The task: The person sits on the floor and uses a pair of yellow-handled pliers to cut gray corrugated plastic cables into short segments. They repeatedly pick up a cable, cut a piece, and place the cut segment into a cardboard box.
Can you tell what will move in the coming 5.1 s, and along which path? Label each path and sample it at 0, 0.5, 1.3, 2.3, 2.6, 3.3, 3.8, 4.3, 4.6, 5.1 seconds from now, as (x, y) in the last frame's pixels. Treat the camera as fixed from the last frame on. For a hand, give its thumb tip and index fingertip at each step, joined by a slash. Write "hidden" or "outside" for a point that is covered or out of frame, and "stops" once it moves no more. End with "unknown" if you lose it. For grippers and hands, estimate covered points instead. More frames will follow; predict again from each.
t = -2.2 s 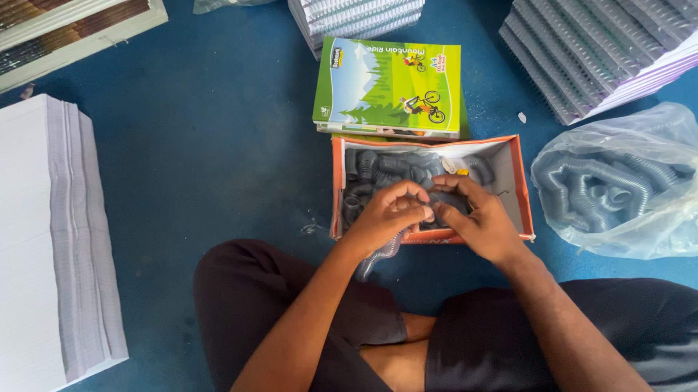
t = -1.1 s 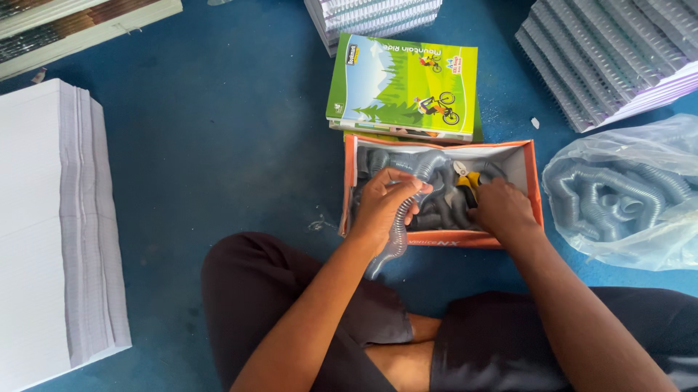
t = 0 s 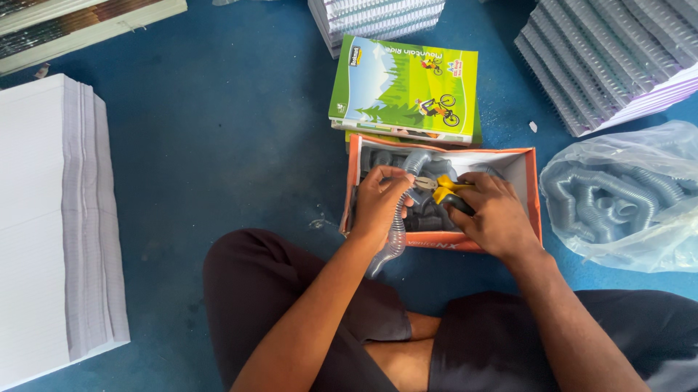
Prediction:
yellow-handled pliers: (445, 189) (444, 197) (467, 186) stops
gray corrugated plastic coil: (397, 216) (398, 219) (397, 218) (429, 208) (413, 203) (411, 199) (406, 208) stops
left hand: (411, 179)/(406, 176) (410, 178)/(406, 176) (398, 181)/(399, 162) (428, 180)/(439, 209) (427, 180)/(432, 191) (434, 201)/(430, 182) (430, 200)/(431, 187) (422, 195)/(430, 191) (424, 196)/(428, 189) (432, 199)/(434, 190)
right hand: (450, 211)/(456, 196) (445, 209)/(457, 203) (470, 207)/(477, 194) (474, 178)/(468, 173) (453, 198)/(451, 184) (445, 198)/(438, 192) (445, 202)/(439, 197) (451, 195)/(443, 194) (440, 205)/(432, 200) (443, 202)/(440, 199)

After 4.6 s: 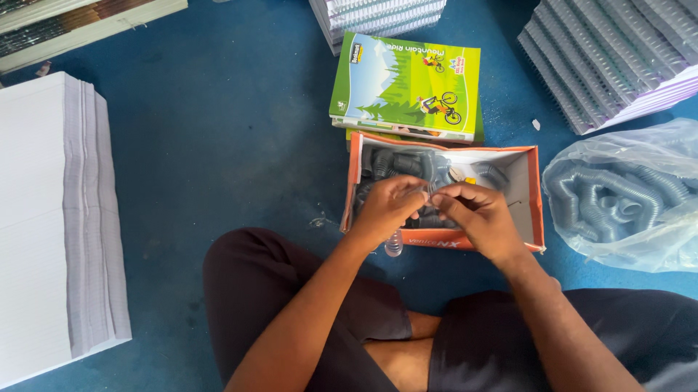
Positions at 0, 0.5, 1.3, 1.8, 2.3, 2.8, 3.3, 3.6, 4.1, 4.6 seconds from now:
right hand: (441, 204)/(433, 199) (444, 201)/(441, 197) (433, 215)/(431, 187) (442, 207)/(442, 187) (432, 221)/(428, 192) (445, 209)/(447, 185) (431, 222)/(430, 193) (436, 214)/(437, 192) (435, 219)/(434, 184) (437, 217)/(438, 195)

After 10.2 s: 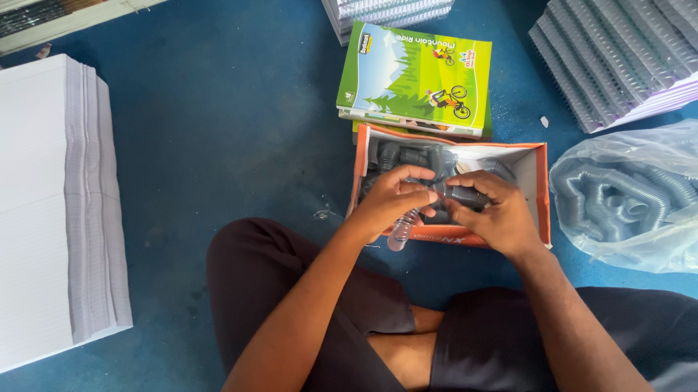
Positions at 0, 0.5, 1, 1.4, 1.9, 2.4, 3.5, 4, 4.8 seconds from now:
gray corrugated plastic coil: (423, 198) (421, 196) (423, 197) (423, 197) (423, 198) (424, 199) (422, 203) (404, 187) (400, 187)
left hand: (432, 196)/(433, 177) (434, 199)/(434, 179) (433, 196)/(433, 177) (431, 198)/(433, 180) (437, 201)/(435, 180) (427, 197)/(433, 180) (431, 198)/(435, 193) (412, 171)/(415, 170) (406, 167)/(408, 166)
right hand: (449, 208)/(450, 183) (438, 220)/(435, 186) (450, 207)/(451, 183) (441, 216)/(439, 189) (447, 213)/(443, 190) (450, 211)/(446, 188) (446, 203)/(446, 183) (479, 187)/(491, 177) (475, 211)/(478, 198)

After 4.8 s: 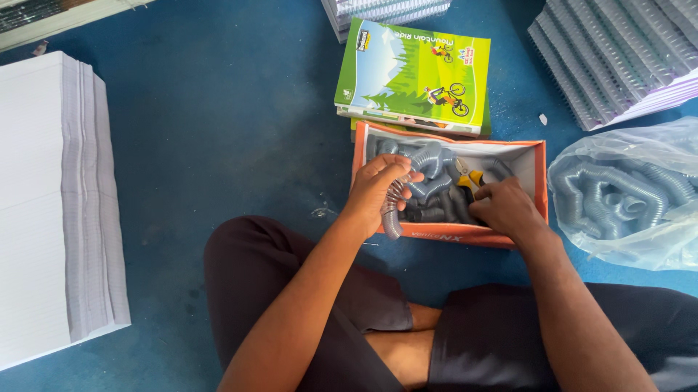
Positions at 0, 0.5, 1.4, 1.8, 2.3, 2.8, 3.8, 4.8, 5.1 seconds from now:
yellow-handled pliers: (471, 181) (479, 180) (467, 183) (449, 190) (451, 187) (447, 193) (466, 183) (467, 188) (459, 179)
gray corrugated plastic coil: (398, 185) (398, 184) (396, 181) (402, 183) (402, 185) (403, 187) (398, 195) (398, 204) (411, 211)
left hand: (404, 165)/(407, 164) (404, 164)/(406, 163) (401, 161)/(400, 159) (409, 167)/(411, 165) (410, 168)/(412, 166) (413, 171)/(414, 167) (407, 168)/(411, 171) (388, 144)/(407, 149) (404, 150)/(425, 147)
right hand: (473, 209)/(477, 196) (473, 213)/(486, 208) (467, 204)/(472, 188) (452, 212)/(458, 195) (455, 210)/(461, 194) (453, 213)/(457, 195) (461, 197)/(476, 187) (461, 194)/(464, 181) (428, 210)/(428, 191)

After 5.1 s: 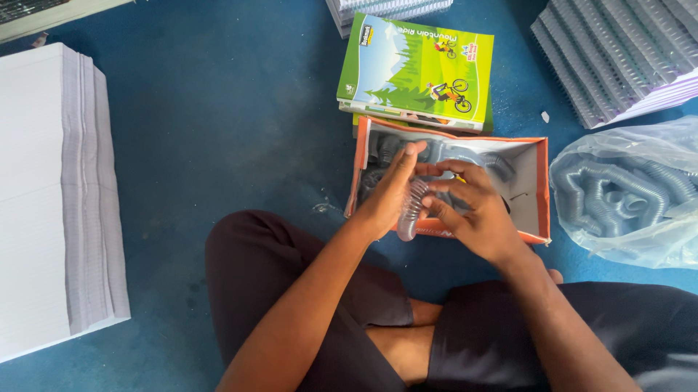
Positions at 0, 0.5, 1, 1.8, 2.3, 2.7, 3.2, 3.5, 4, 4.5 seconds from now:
gray corrugated plastic coil: (412, 207) (435, 184) (426, 181) (430, 183) (433, 188) (437, 194) (438, 193) (441, 195) stops
left hand: (406, 146)/(426, 143) (443, 195)/(444, 172) (438, 186)/(441, 172) (440, 190)/(441, 177) (433, 186)/(438, 183) (442, 192)/(444, 191) (435, 189)/(445, 186) (437, 193)/(441, 190) (444, 194)/(447, 185) (436, 194)/(441, 187)
right hand: (429, 206)/(430, 187) (463, 171)/(457, 179) (447, 194)/(442, 184) (455, 186)/(454, 188) (449, 192)/(448, 185) (450, 204)/(445, 181) (458, 199)/(454, 179) (444, 214)/(438, 183) (455, 203)/(452, 182) (448, 209)/(442, 183)

